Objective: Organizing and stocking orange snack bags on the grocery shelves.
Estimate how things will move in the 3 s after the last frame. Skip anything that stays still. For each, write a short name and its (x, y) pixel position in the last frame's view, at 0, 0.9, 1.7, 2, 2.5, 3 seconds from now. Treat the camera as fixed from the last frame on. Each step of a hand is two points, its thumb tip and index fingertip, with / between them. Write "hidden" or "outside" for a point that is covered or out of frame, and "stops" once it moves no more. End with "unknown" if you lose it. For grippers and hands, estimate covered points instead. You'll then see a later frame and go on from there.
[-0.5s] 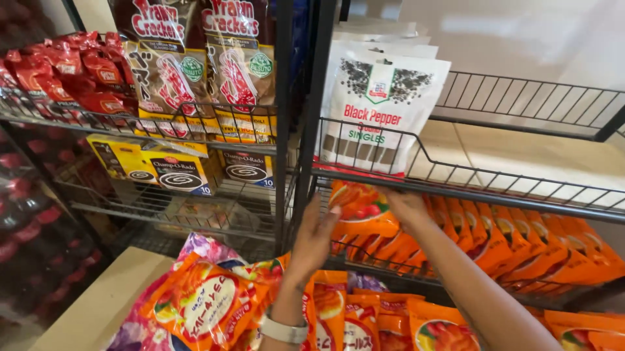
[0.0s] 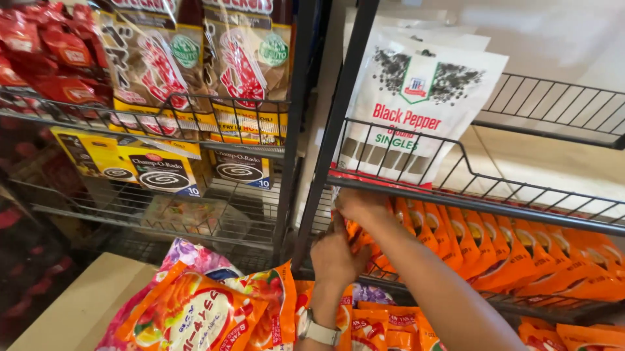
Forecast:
orange snack bag: (353, 230) (361, 219) (374, 235) stops
orange snack bag: outside outside outside outside outside (587, 339)
left hand: (367, 248)/(330, 208) (378, 252)/(362, 226) outside/(410, 350) outside/(463, 342) outside/(503, 333) (495, 312)/(486, 284)
right hand: (339, 195)/(343, 183) (416, 262)/(416, 274) outside/(473, 343) outside/(475, 324) outside/(576, 317) (609, 332)/outside

